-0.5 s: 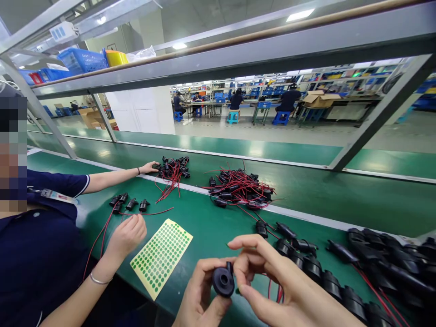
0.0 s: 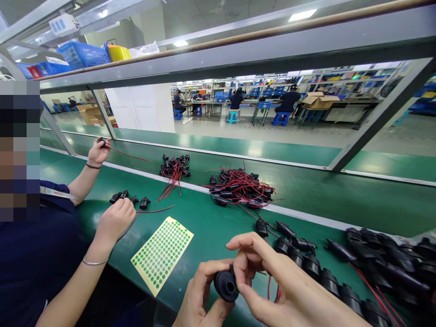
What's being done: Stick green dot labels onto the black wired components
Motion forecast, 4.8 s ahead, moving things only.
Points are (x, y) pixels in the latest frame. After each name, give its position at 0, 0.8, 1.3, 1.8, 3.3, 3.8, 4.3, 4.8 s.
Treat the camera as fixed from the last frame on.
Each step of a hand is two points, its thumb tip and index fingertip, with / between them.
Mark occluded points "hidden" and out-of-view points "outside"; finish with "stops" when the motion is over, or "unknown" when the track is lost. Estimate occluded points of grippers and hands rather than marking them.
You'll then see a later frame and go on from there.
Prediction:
black pump with wires: (226, 284) (225, 294) (224, 290) (224, 289) (280, 258) (284, 255) stops
black pump with wires: hidden hidden hidden hidden (227, 196) (228, 196) (205, 198) (208, 253)
left hand: (232, 297)/(230, 268) (228, 311)/(225, 276) (225, 311)/(233, 280) (227, 306)/(237, 277) (280, 264)/(265, 251) (225, 219)/(229, 227) (210, 192)/(211, 192) (219, 259)/(221, 238)
right hand: (246, 281)/(226, 256) (246, 291)/(226, 270) (257, 290)/(252, 292) (244, 292)/(228, 281) (232, 205)/(231, 197) (222, 190)/(220, 182) (216, 193)/(216, 188) (232, 233)/(236, 245)

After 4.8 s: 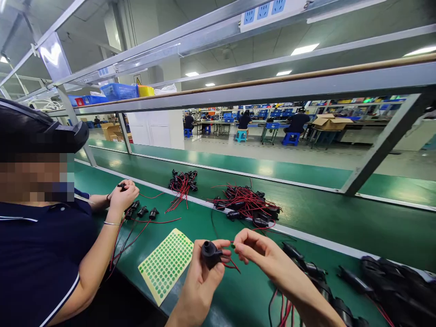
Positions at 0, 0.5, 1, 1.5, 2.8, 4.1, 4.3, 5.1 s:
black pump with wires: (211, 254) (218, 276) (222, 279) (222, 278) (218, 284) (216, 292) (219, 281) hidden
green dot sticker: (233, 245) (239, 259) (237, 285) hidden hidden (218, 296) (220, 276) hidden
left hand: (220, 261)/(223, 245) (230, 289)/(228, 270) (228, 279)/(214, 274) (230, 280)/(212, 278) (226, 303)/(220, 286) (226, 310)/(210, 267) (239, 305)/(226, 278) (140, 209)/(146, 208)
right hand: (233, 240)/(237, 253) (241, 256)/(243, 269) (236, 275)/(244, 291) (233, 275)/(237, 289) (229, 288)/(223, 291) (214, 300)/(207, 287) (219, 279)/(214, 271) (181, 291)/(172, 271)

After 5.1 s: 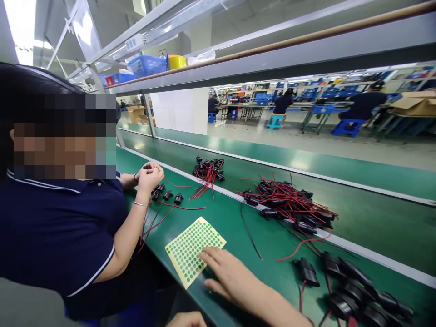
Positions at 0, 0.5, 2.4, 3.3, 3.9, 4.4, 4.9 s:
sheet of green dot stickers: (195, 251) (203, 278) (213, 248) stops
black pump with wires: hidden hidden (280, 205) (249, 251) (261, 295) (266, 305) (272, 314)
green dot sticker: hidden hidden hidden hidden (295, 244) (301, 255) (306, 261)
left hand: (168, 194)/(174, 194) (182, 285)/(179, 298) unknown
right hand: (208, 281)/(199, 259) (213, 297)/(216, 306) (273, 204)/(272, 195) (299, 294)/(296, 260) (301, 270)/(294, 251) (305, 285)/(302, 259) (312, 290)/(311, 262)

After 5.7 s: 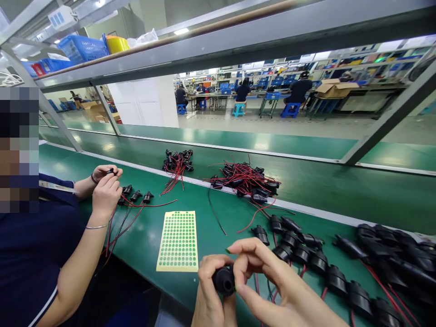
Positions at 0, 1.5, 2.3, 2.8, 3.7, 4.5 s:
black pump with wires: (224, 280) (229, 284) (228, 289) (220, 287) (223, 279) (235, 280)
left hand: (231, 277)/(227, 269) (227, 286)/(234, 268) (243, 303)/(238, 280) (240, 299)/(231, 278) (237, 292)/(237, 283) (233, 288)/(204, 237)
right hand: (242, 282)/(228, 256) (249, 287)/(229, 271) (242, 292)/(230, 301) (234, 297)/(220, 302) (241, 296)/(219, 283) (244, 306)/(231, 247)

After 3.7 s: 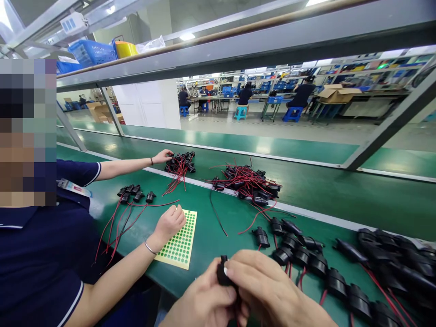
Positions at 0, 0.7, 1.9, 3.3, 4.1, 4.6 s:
black pump with wires: (226, 275) (237, 278) hidden hidden hidden hidden
black pump with wires: hidden (260, 202) (259, 197) (220, 264) (221, 270) (231, 272)
green dot sticker: hidden hidden hidden (237, 239) (233, 243) (243, 280)
left hand: (239, 288)/(239, 281) (235, 286)/(207, 236) (146, 157)/(151, 157) (217, 275)/(226, 246) (220, 286)/(227, 255) (237, 286)/(234, 258)
right hand: (243, 290)/(222, 278) (245, 302)/(234, 245) (247, 204)/(248, 199) (235, 235)/(240, 244) (237, 240)/(240, 253) (244, 278)/(250, 288)

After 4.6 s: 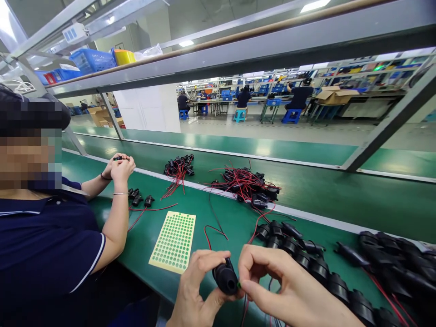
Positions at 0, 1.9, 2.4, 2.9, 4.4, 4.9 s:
black pump with wires: (225, 277) (226, 287) (217, 289) (211, 286) (219, 295) (256, 231)
green dot sticker: (239, 285) (232, 286) (224, 284) (217, 282) (228, 294) hidden
left hand: (233, 292)/(230, 262) (224, 298)/(239, 290) unknown
right hand: (240, 283)/(246, 293) (242, 291)/(236, 294) (232, 291)/(225, 296) (242, 284)/(226, 269) (229, 321)/(214, 270) (243, 222)/(253, 231)

